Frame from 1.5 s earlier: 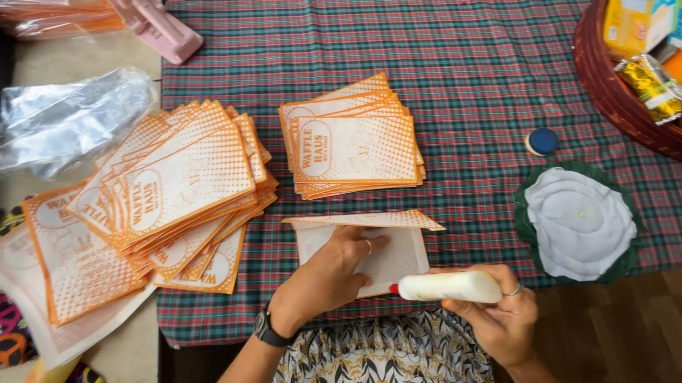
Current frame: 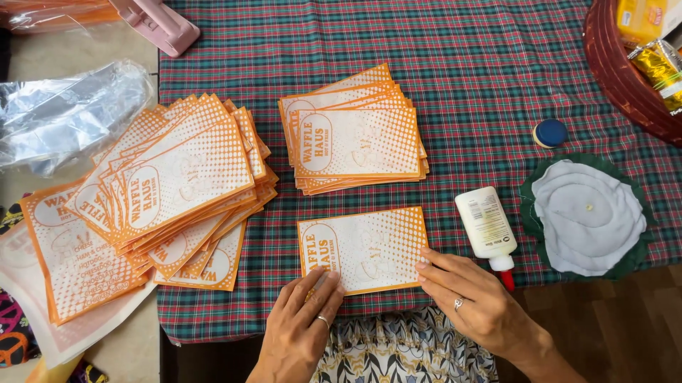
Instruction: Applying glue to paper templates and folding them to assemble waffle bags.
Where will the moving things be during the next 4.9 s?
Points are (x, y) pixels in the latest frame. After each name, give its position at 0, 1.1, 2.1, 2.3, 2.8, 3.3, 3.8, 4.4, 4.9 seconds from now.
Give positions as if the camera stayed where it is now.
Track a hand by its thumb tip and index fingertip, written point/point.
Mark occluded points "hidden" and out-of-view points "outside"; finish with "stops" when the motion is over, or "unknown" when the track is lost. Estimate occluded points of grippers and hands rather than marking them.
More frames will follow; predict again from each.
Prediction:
white glue bottle with red tip: (486, 227) (486, 227) (486, 227) (486, 227) (486, 227) (497, 234) (544, 229) (492, 235) (493, 225)
orange and white paper waffle bag: (363, 251) (362, 253) (368, 251) (374, 300) (198, 163) stops
orange and white paper waffle bag: (358, 141) (358, 141) (360, 142) (378, 175) (369, 257) (368, 254) stops
left hand: (330, 303)/(344, 288) (391, 251)/(399, 219) (381, 294)/(397, 240) (383, 326)/(401, 297) (267, 201)/(222, 148) (402, 292)/(390, 267) (388, 280)/(380, 286) (396, 253)/(381, 245) (393, 244)/(405, 229)
right hand: (423, 291)/(418, 278) (427, 276)/(407, 216) (392, 182)/(378, 158) (431, 206)/(402, 191) (461, 249)/(458, 228) (497, 237)/(502, 213) (547, 238)/(561, 201) (483, 247)/(508, 227) (482, 235)/(507, 218)

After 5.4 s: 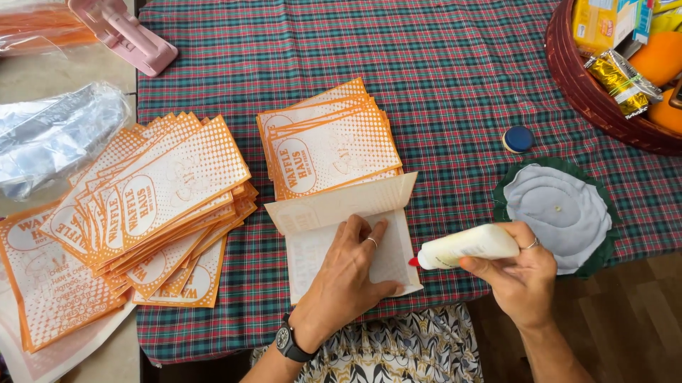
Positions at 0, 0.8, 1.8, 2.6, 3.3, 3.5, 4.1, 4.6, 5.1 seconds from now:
white glue bottle with red tip: (467, 248) (482, 269) (502, 277) (486, 281) (478, 270) (475, 275) (483, 276) (497, 281) (472, 296)
left hand: (400, 290)/(386, 221) (401, 291)/(385, 222) (397, 295)/(385, 226) (395, 286)/(385, 225) (409, 289)/(388, 227) (398, 290)/(388, 231) (405, 305)/(387, 228) (401, 304)/(387, 228) (399, 304)/(388, 230)
right hand: (464, 261)/(483, 237) (479, 282)/(498, 256) (502, 291)/(524, 265) (485, 293)/(508, 271) (479, 283)/(500, 260) (474, 290)/(491, 263) (484, 292)/(506, 266) (500, 298)/(521, 270) (463, 310)/(484, 279)

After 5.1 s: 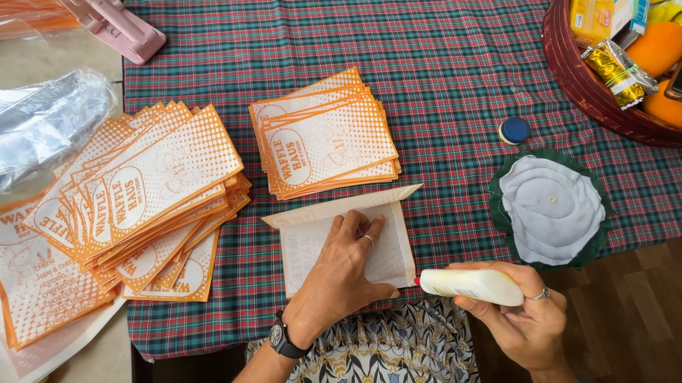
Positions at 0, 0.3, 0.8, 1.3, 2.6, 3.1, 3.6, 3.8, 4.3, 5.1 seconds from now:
white glue bottle with red tip: (470, 285) (493, 278) (473, 263) (495, 259) (382, 285) (362, 271) (457, 209) (451, 211) (444, 196) (444, 196)
orange and white paper waffle bag: (345, 242) (345, 240) (346, 241) (344, 238) (340, 212) (337, 212) (344, 237) (350, 245) (347, 242) (345, 242)
left hand: (395, 296)/(384, 222) (395, 293)/(381, 219) (397, 289)/(382, 220) (392, 276)/(382, 220) (361, 251)/(381, 228) (360, 239)/(376, 227) (386, 265)/(384, 254) (390, 328)/(387, 319) (321, 302)/(334, 280) (326, 299)/(331, 280)
right hand: (459, 301)/(480, 269) (491, 294)/(514, 266) (472, 277)/(493, 253) (502, 272)/(523, 248) (390, 298)/(404, 270) (379, 286)/(393, 248) (456, 202)/(458, 166) (466, 197)/(469, 173) (408, 283)/(404, 269) (407, 273)/(402, 262)

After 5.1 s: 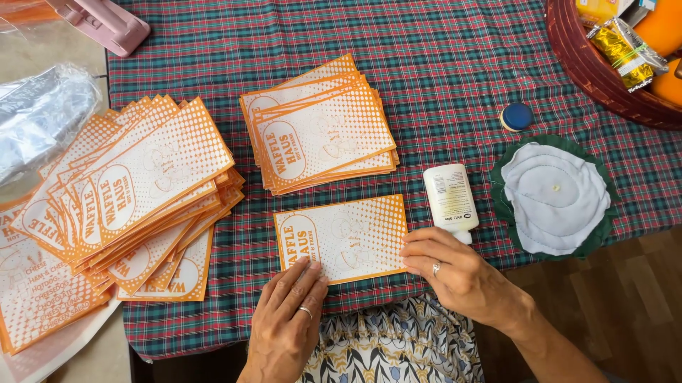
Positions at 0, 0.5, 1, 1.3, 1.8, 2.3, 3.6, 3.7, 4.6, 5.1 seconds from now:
white glue bottle with red tip: (451, 201) (451, 201) (451, 201) (451, 201) (451, 201) (451, 201) (465, 216) (466, 223) (453, 197) (474, 249)
orange and white paper waffle bag: (342, 240) (344, 239) (346, 240) (349, 242) (354, 261) (154, 172) stops
orange and white paper waffle bag: (327, 134) (327, 134) (327, 134) (327, 134) (332, 137) (341, 235) (343, 234) (343, 237) (341, 221) (336, 199)
left hand: (324, 298)/(329, 279) (355, 268)/(334, 279) (289, 250)/(309, 230) (356, 276)/(280, 210) (340, 294)/(364, 251) (181, 209)/(163, 180) (341, 236)/(338, 221) (344, 255)/(356, 242) (381, 266)/(361, 213) (387, 284)/(364, 213)
right hand: (407, 270)/(401, 259) (414, 270)/(390, 202) (413, 269)/(390, 204) (417, 272)/(392, 205) (377, 174)/(357, 133) (395, 262)/(365, 246) (456, 228)/(475, 206) (459, 234)/(476, 213) (443, 206)/(465, 190) (466, 258)/(478, 238)

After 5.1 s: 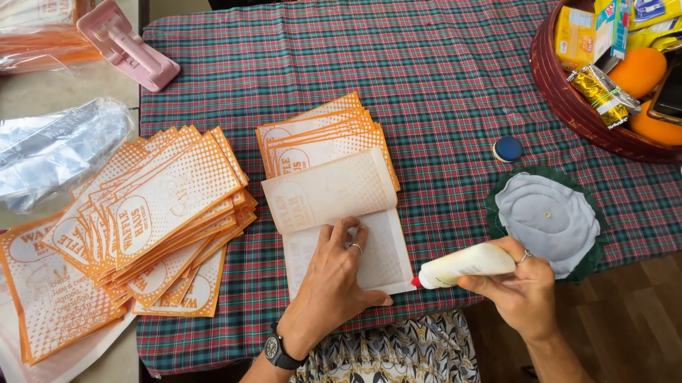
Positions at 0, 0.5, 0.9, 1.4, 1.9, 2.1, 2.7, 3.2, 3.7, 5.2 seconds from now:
white glue bottle with red tip: (466, 266) (456, 270) (342, 296) (438, 212) (454, 196) stops
orange and white paper waffle bag: (340, 221) (339, 223) (340, 222) (339, 224) (342, 223) (343, 236) (348, 255) stops
orange and white paper waffle bag: (328, 149) (328, 149) (328, 149) (328, 149) (328, 149) (328, 149) (328, 149) (328, 149) (328, 149) (333, 170)
left hand: (388, 303)/(366, 234) (374, 280)/(364, 233) (347, 244)/(361, 232) (361, 263)/(367, 249) (369, 265)/(367, 259) (368, 262)/(366, 258) (356, 352)/(332, 341) (315, 313)/(327, 295) (312, 301)/(324, 284) (392, 309)/(351, 237)
right hand: (463, 279)/(473, 260) (452, 285)/(465, 260) (357, 303)/(364, 273) (460, 201)/(488, 174) (415, 202)/(403, 185) (418, 211)/(403, 188) (445, 219)/(433, 226) (398, 290)/(394, 278) (399, 291)/(392, 279) (378, 205)/(368, 192)

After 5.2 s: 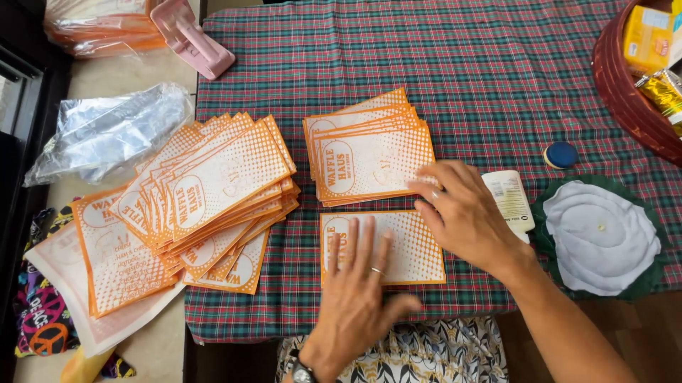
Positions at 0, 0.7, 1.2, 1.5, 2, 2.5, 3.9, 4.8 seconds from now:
white glue bottle with red tip: (508, 202) (508, 202) (517, 213) (552, 216) (517, 237) (513, 228) (473, 272) (528, 216)
orange and white paper waffle bag: (383, 248) (238, 167) (234, 171) stops
orange and white paper waffle bag: (377, 163) (394, 250) (394, 248) (393, 249) (390, 241) (391, 237) (394, 243) (386, 250)
left hand: (425, 306)/(389, 231) (279, 210)/(239, 175) (409, 285)/(407, 265) (383, 243)/(383, 234) (405, 254)/(451, 237) (430, 282)/(413, 240) (401, 260)/(410, 242) (390, 250)/(404, 244)
right hand: (417, 201)/(409, 188) (472, 245)/(459, 222) (499, 230)/(528, 209) (541, 237)/(564, 193) (503, 257)/(525, 235) (502, 247)/(524, 226) (461, 291)/(484, 267) (513, 222)/(526, 205)

